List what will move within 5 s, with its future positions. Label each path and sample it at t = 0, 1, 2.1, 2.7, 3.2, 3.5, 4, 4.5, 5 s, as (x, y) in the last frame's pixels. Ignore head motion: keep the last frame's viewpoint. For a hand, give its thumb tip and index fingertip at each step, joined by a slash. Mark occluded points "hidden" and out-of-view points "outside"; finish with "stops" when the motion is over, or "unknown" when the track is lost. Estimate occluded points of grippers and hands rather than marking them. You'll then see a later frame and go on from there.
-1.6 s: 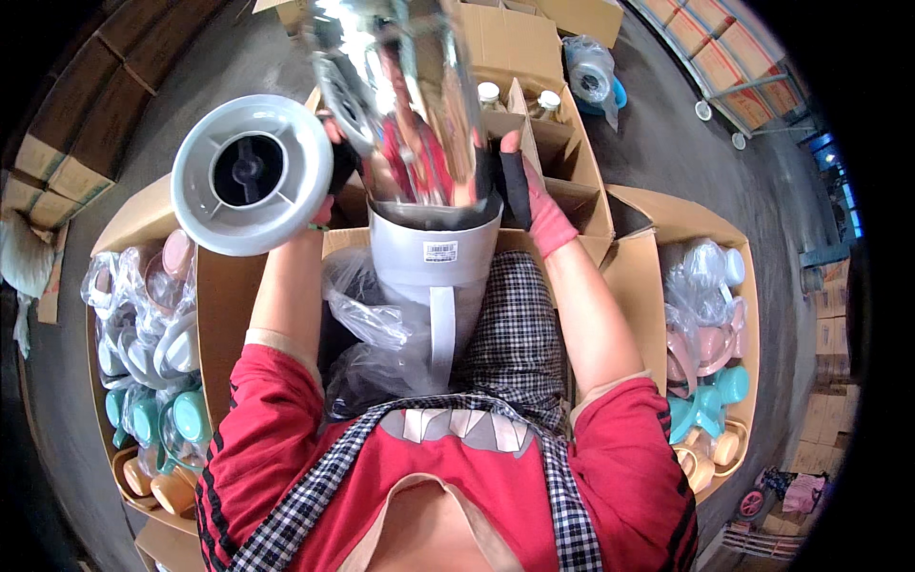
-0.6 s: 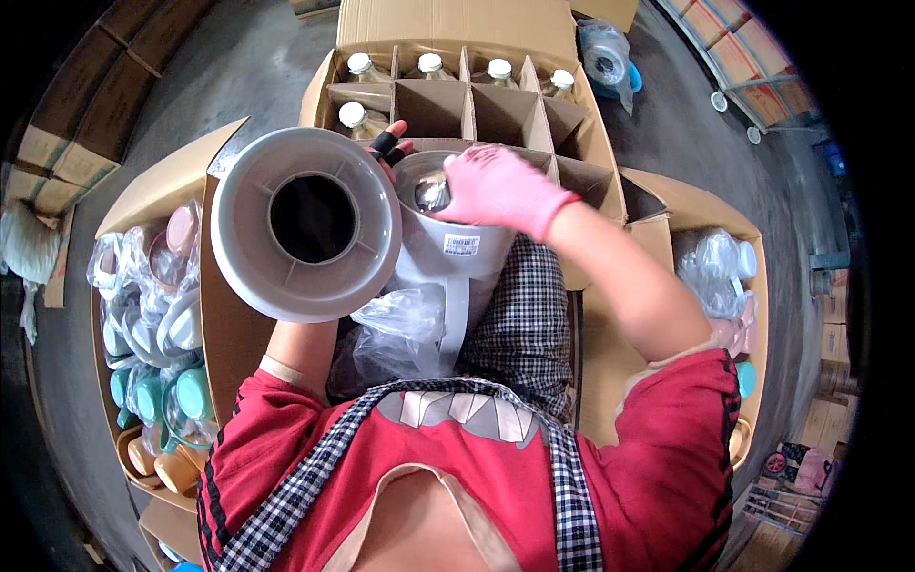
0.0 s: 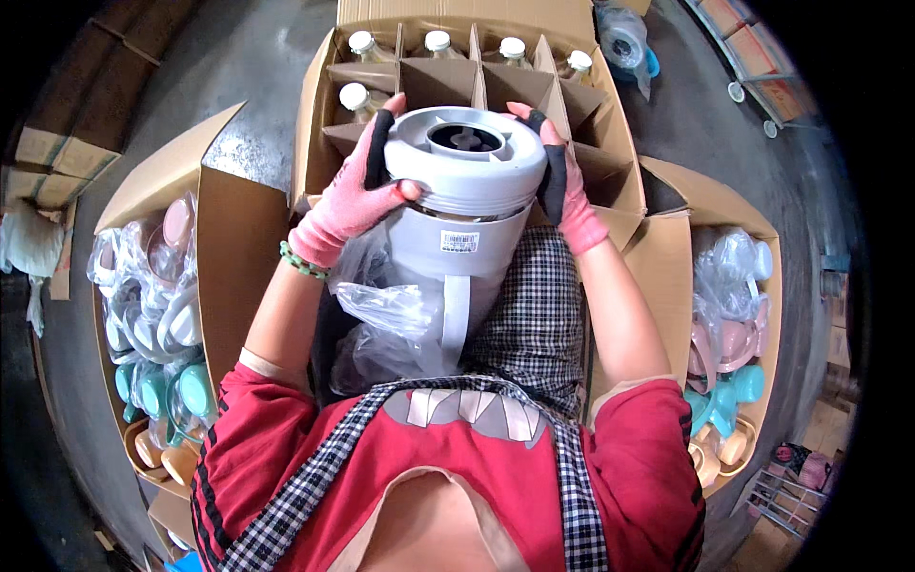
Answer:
grey thermos jug with handle: (450, 272) (457, 274) (426, 281) (442, 279) (441, 274) (434, 279) (460, 279) (437, 278) (426, 288)
round grey thermos base cap: (465, 150) (468, 166) (422, 173) (454, 180) (461, 176) (456, 182) (490, 183) (489, 190) (484, 210)
left hand: (420, 191)/(393, 92) (406, 169)/(414, 130) (362, 135)/(391, 131) (405, 157)/(411, 142) (395, 147)/(410, 142) (388, 152)/(411, 152) (437, 180)/(433, 147) (429, 153)/(455, 153) (426, 171)/(450, 161)
right hand: (551, 115)/(509, 105) (549, 148)/(509, 137) (503, 155)/(494, 147) (530, 137)/(497, 147) (541, 162)/(516, 167) (525, 168)/(502, 168) (538, 138)/(508, 147) (497, 196)/(500, 167) (482, 215)/(494, 207)

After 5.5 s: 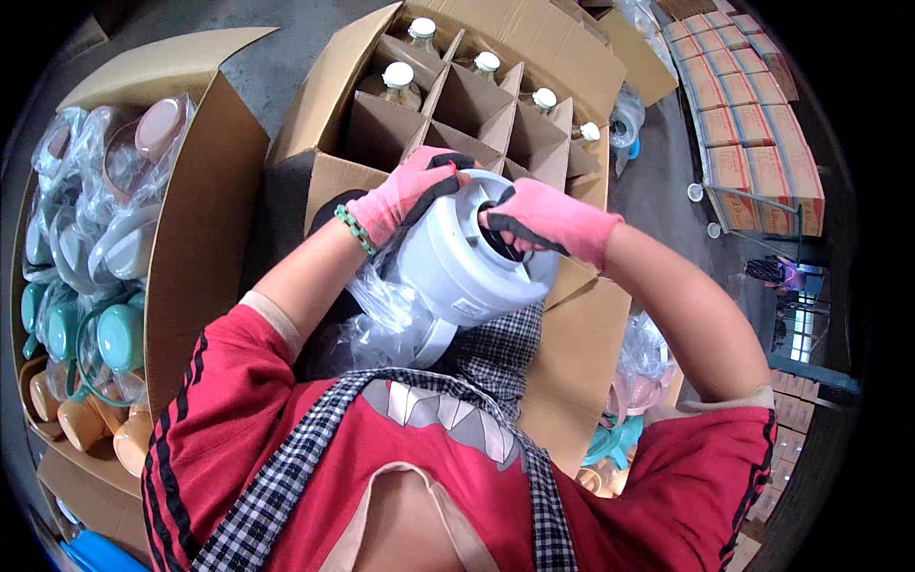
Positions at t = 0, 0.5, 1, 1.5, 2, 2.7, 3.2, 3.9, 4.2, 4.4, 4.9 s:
grey thermos jug with handle: (443, 279) (463, 284) (547, 314) (535, 361) (535, 361) (449, 292) (459, 258) (537, 283) (553, 276) (607, 209) (595, 274)
round grey thermos base cap: (500, 229) (492, 215) (619, 264) (552, 238) (511, 222) (478, 210) hidden hidden hidden hidden hidden
clear plastic bag: (375, 322) (375, 322) (230, 30) outside (567, 165) (496, 225) (495, 213) (625, 191) (640, 299) (660, 293) (631, 329)
left hand: (465, 177)/(479, 174) (456, 167)/(467, 166) (84, 94)/(92, 89) (354, 135)/(319, 66) (445, 53)/(455, 45) (351, 310)/(377, 296) (413, 326)/(417, 297) (415, 314)/(424, 261) (320, 262)/(334, 282) (446, 341)/(455, 305) (485, 175)/(503, 171)
right hand: (483, 214)/(509, 236) (436, 330)/(420, 331) (524, 348)/(478, 348) (547, 368)/(516, 346) (541, 372)/(535, 319) (487, 346)/(489, 309) (460, 347)/(471, 324) (488, 269)/(501, 259) (644, 269)/(663, 240) (681, 269)/(696, 253) (628, 316)/(645, 295)

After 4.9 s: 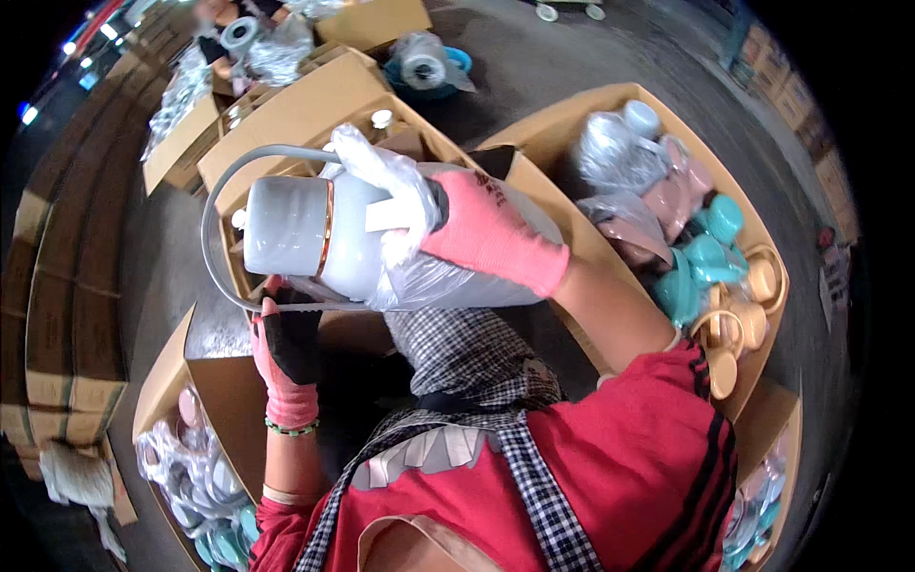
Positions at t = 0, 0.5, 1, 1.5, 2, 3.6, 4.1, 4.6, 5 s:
grey thermos jug with handle: (386, 240) (541, 69) (575, 149) (571, 168) stops
clear plastic bag: (422, 243) (612, 106) (605, 170) (587, 201) (587, 201) hidden hidden hidden hidden
grey thermos jug with handle: (608, 143) (608, 143) (608, 143) (608, 143) (616, 146) (234, 254) (336, 263) (386, 291) (378, 296)
clear plastic bag: (616, 162) (616, 162) (616, 162) (616, 162) (618, 153) (204, 261) (276, 301) (394, 346) (390, 351)
left hand: (258, 303)/(283, 275) (382, 92)/(400, 93) (565, 181)/(558, 169) (233, 284)/(229, 275) (271, 347)/(248, 336) (341, 361)/(266, 287) (343, 353)/(259, 295) (355, 387)/(274, 317) (365, 390)/(316, 358)
right hand: (414, 237)/(429, 195) (607, 121)/(639, 100) (597, 198)/(599, 182) (608, 173)/(607, 169) (611, 163)/(624, 146) unknown

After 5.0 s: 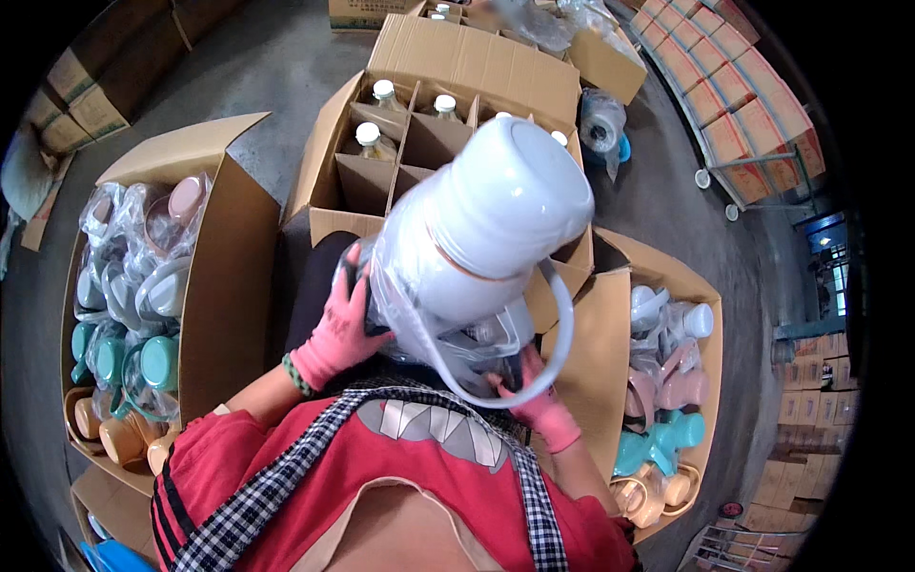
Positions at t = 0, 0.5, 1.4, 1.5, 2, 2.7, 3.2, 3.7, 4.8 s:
grey thermos jug with handle: (457, 265) (435, 255) (436, 259) (455, 261) (456, 251) (493, 234) (433, 147) (425, 253) (418, 271)
round grey thermos base cap: hidden hidden hidden hidden hidden hidden (368, 29) (436, 179) (436, 188)
clear plastic bag: (429, 315) (394, 295) (400, 307) (398, 308) (397, 298) (418, 301) (423, 327) (403, 365) (403, 365)
left hand: (386, 330)/(376, 271) (443, 384)/(446, 367) (382, 271)/(380, 243) (382, 278)/(378, 249) (397, 292)/(382, 245) (374, 303)/(367, 293) (406, 385)/(422, 370) (322, 326)/(318, 292) (405, 174)/(415, 163)
right hand: (494, 380)/(514, 334) (478, 201)/(489, 96) (539, 199)/(561, 129) (587, 163)/(592, 113) (517, 345)/(496, 327) (554, 312)/(545, 283) (515, 248)/(535, 225) (426, 362)/(438, 341) (502, 201)/(501, 185)

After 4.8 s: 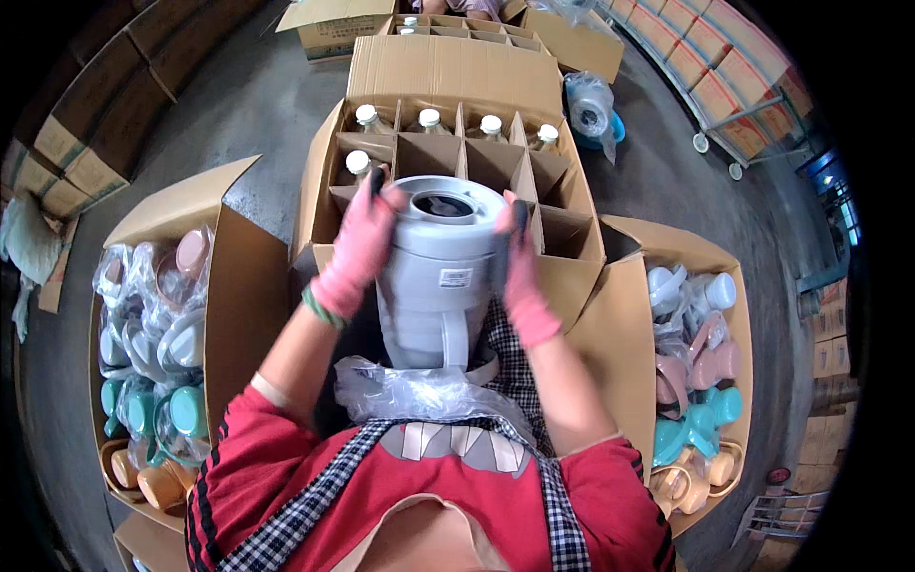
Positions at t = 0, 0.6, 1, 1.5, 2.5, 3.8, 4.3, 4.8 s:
grey thermos jug with handle: (436, 293) (426, 281) (426, 270) (447, 276) stops
round grey thermos base cap: (443, 207) (463, 195) (455, 192) (457, 168) (383, 151) (363, 144) (278, 178) (330, 208)
silvered glass thermos liner: (490, 133) (490, 133) (490, 133) (490, 133) (490, 133) (519, 94) (390, 91) (448, 148)
left hand: (409, 198)/(419, 185) (412, 214)/(418, 173) (397, 196)/(396, 159) (440, 245)/(395, 179) (358, 164)/(375, 148) (344, 158)/(360, 145) (342, 122)/(342, 115) (357, 179)/(378, 171)
right hand: (511, 212)/(509, 195) (512, 185)/(515, 192) (515, 174)/(504, 188) (451, 244)/(481, 165) (543, 148)/(542, 159) (557, 71)/(585, 58) (491, 178)/(506, 139) (490, 169)/(494, 149)

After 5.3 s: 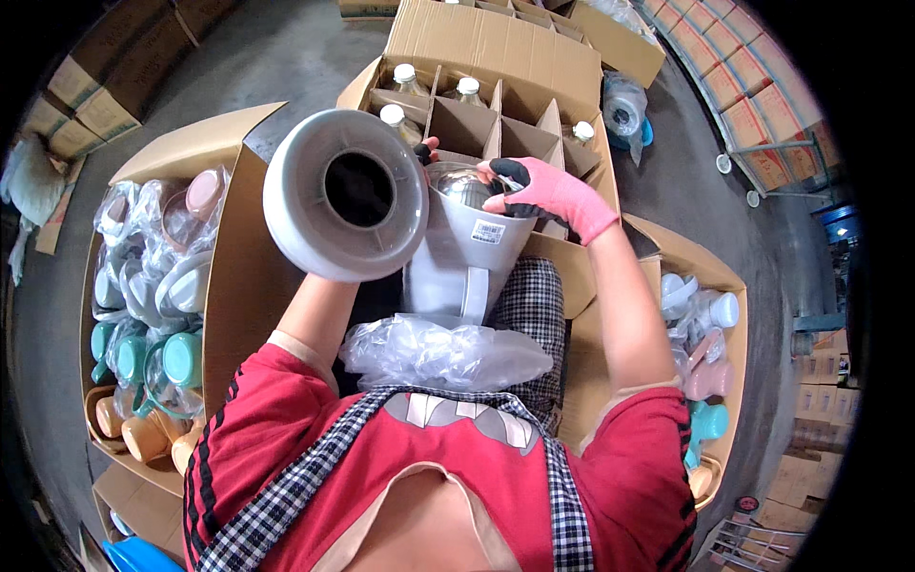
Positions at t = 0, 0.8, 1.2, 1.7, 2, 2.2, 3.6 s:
grey thermos jug with handle: (465, 255) (465, 253) (459, 247) (474, 248) (471, 246) (447, 241) (453, 256)
round grey thermos base cap: (347, 193) (496, 103) (476, 171) (496, 171) (495, 173) (451, 169) (475, 178)
left hand: (384, 152)/(419, 147) (459, 128)/(431, 44) (449, 198)/(430, 149) (468, 161)/(475, 152) (439, 142)/(447, 136) (399, 138)/(421, 153) (431, 164)/(437, 161)
right hand: (492, 216)/(480, 181) (592, 90)/(534, 86) (537, 161)/(509, 153) (580, 149)/(549, 151) (570, 148)/(536, 157) (500, 184)/(490, 171) (538, 161)/(510, 173)

